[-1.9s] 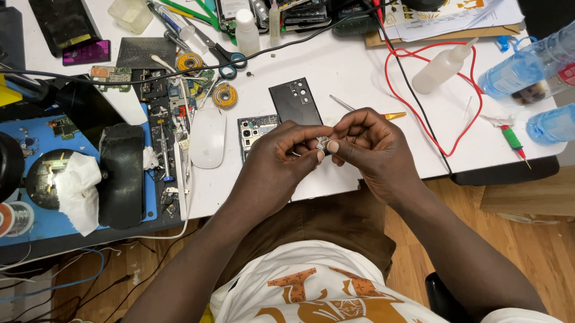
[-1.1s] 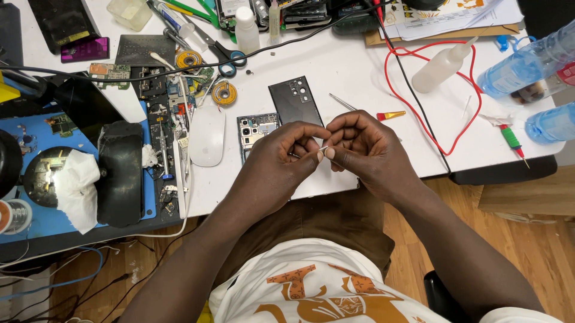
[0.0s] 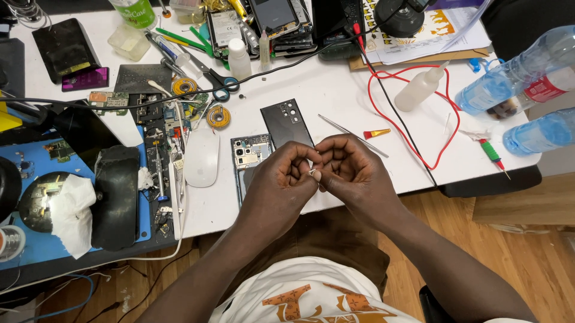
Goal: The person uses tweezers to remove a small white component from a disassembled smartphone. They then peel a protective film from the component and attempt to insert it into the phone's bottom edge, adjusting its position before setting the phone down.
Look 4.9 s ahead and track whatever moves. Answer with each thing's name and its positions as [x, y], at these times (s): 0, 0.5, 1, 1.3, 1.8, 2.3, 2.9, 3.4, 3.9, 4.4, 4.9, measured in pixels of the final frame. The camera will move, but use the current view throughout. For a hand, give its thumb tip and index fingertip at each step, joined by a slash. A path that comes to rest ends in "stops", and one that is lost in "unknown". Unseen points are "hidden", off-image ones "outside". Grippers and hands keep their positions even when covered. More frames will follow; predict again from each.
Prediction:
small white and silver component: [313, 171] [315, 170] [309, 166] [301, 161] [294, 147] [292, 140] [295, 143] [303, 145] [309, 145] [304, 151] [321, 149]
left hand: [313, 175]/[321, 160] [316, 176]/[320, 159] [305, 173]/[311, 150] [297, 166]/[300, 146] [293, 152]/[298, 134] [286, 141]/[287, 134] [289, 147]/[292, 140] [301, 150]/[304, 142] [279, 161]/[290, 131] [261, 213]/[282, 203] [256, 195]/[275, 193]
right hand: [314, 174]/[316, 147] [317, 173]/[321, 148] [316, 167]/[320, 142] [305, 163]/[308, 135] [301, 149]/[307, 131] [298, 147]/[299, 139] [300, 149]/[297, 143] [304, 148]/[305, 149] [311, 146]/[313, 145] [307, 154]/[304, 151] [320, 151]/[319, 151]

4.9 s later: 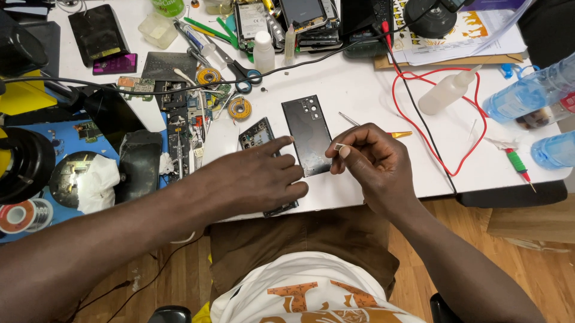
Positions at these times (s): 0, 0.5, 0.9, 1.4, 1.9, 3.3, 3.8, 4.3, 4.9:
small white and silver component: [341, 146] [345, 157] [345, 151] [336, 157] [317, 167] [319, 155] [319, 164] [318, 173] [327, 187]
disassembled smartphone body: [269, 167] [296, 171] [290, 159] [279, 164] [288, 171] [289, 163] [287, 170] [285, 180] [280, 194]
left hand: [271, 188]/[290, 187] [290, 164]/[309, 162] [289, 162]/[297, 143] [280, 164]/[288, 153] [275, 161]/[298, 157] [299, 165]/[299, 150] [302, 172]/[302, 159] [301, 179]/[300, 168] [304, 193]/[291, 182]
right hand: [340, 148]/[338, 148] [347, 159]/[347, 161] [347, 156]/[346, 152] [337, 162]/[341, 152] [324, 165]/[328, 167] [332, 155]/[327, 157] [332, 166]/[328, 169] [333, 173]/[329, 176] [340, 188]/[344, 189]

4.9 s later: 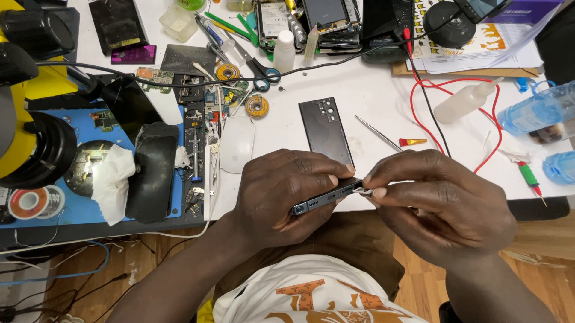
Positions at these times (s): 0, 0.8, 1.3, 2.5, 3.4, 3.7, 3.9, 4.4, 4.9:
small white and silver component: [363, 191] [350, 192] [349, 195] [354, 198] [348, 185] [339, 158] [336, 146] [335, 150] [335, 151]
disassembled smartphone body: [324, 196] [322, 196] [318, 200] [322, 202] [309, 193] [304, 163] [305, 153] [309, 151] [312, 155]
left hand: [340, 195]/[330, 184] [343, 197]/[333, 183] [337, 199]/[328, 185] [338, 200]/[332, 187] [326, 193]/[313, 183] [318, 164]/[314, 149] [319, 158]/[309, 142] [326, 152]/[318, 141] [329, 151]/[324, 143]
right hand: [375, 193]/[381, 194] [361, 198]/[361, 194] [358, 201]/[365, 200] [367, 207]/[365, 203] [364, 194]/[383, 182] [352, 165]/[367, 149] [349, 151]/[369, 131] [345, 153]/[350, 142] [354, 159]/[342, 155]

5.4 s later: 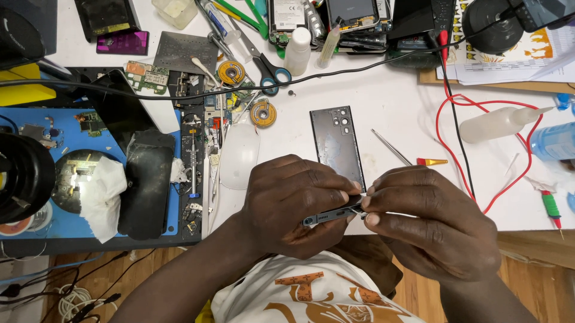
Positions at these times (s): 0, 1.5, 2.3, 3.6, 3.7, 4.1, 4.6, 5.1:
small white and silver component: [359, 212] [385, 175] [378, 176] [366, 204] [366, 206] [360, 211] [359, 215] [363, 218]
left hand: [349, 212]/[347, 199] [351, 209]/[347, 195] [350, 208]/[334, 194] [353, 212]/[342, 204] [353, 214]/[343, 203] [353, 212]/[345, 204] stops
right hand: [376, 223]/[373, 217] [390, 183]/[394, 158] [385, 185]/[386, 165] [379, 204]/[383, 204] [377, 209]/[382, 207] [374, 220]/[371, 217] [375, 230]/[369, 220] [378, 232]/[375, 225]

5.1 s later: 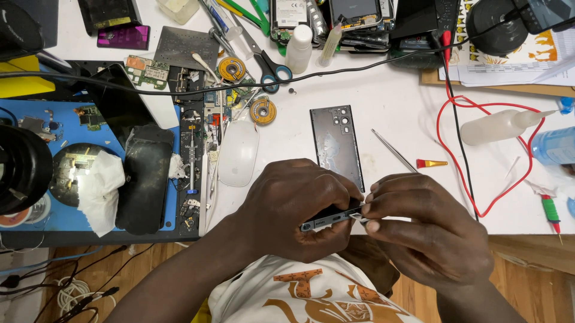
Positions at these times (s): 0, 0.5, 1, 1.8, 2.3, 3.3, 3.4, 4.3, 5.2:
small white and silver component: [359, 218] [372, 192] [362, 202] [370, 197] [375, 194] [358, 163] [353, 164] [355, 174] [366, 205]
disassembled smartphone body: [329, 217] [329, 208] [329, 209] [311, 194] [329, 199] [300, 197] [298, 198] [290, 191] [274, 203]
left hand: [349, 214]/[345, 206] [343, 201]/[342, 198] [347, 202]/[340, 198] [345, 202]/[343, 197] [347, 198]/[342, 192] [337, 183]/[329, 157] [330, 182]/[326, 152] [320, 190]/[315, 157] [355, 210]/[360, 205]
right hand: [374, 233]/[371, 225] [378, 201]/[380, 185] [366, 212]/[375, 205] [355, 213]/[356, 204] [384, 202]/[383, 194] [358, 165]/[362, 151] [353, 167]/[357, 152] [363, 179]/[362, 165] [370, 207]/[373, 195]

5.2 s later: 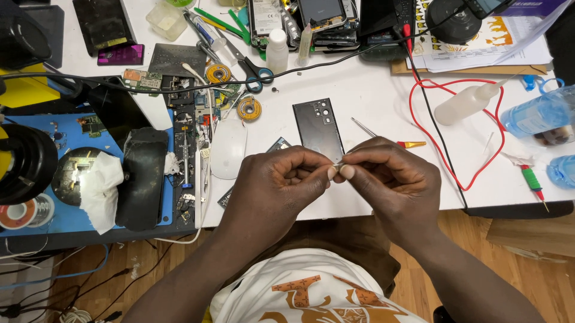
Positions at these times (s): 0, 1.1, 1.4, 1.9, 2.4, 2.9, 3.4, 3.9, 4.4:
small white and silver component: [339, 167] [347, 177] [346, 180] [346, 179] [345, 180] [343, 182] [341, 183] [338, 185] [337, 188]
left hand: [328, 170]/[333, 168] [340, 184]/[344, 187] [341, 187]/[344, 192] [338, 185]/[344, 192] [336, 185]/[342, 188] [332, 187]/[341, 189] [326, 191]/[334, 195] [323, 191]/[328, 195] [319, 193]/[311, 201]
right hand: [343, 169]/[345, 158] [358, 183]/[353, 167] [357, 186]/[358, 173] [357, 186]/[358, 172] [355, 187]/[355, 176] [353, 187]/[355, 179] [351, 189]/[353, 179] [348, 188]/[350, 178] [347, 191]/[351, 182]

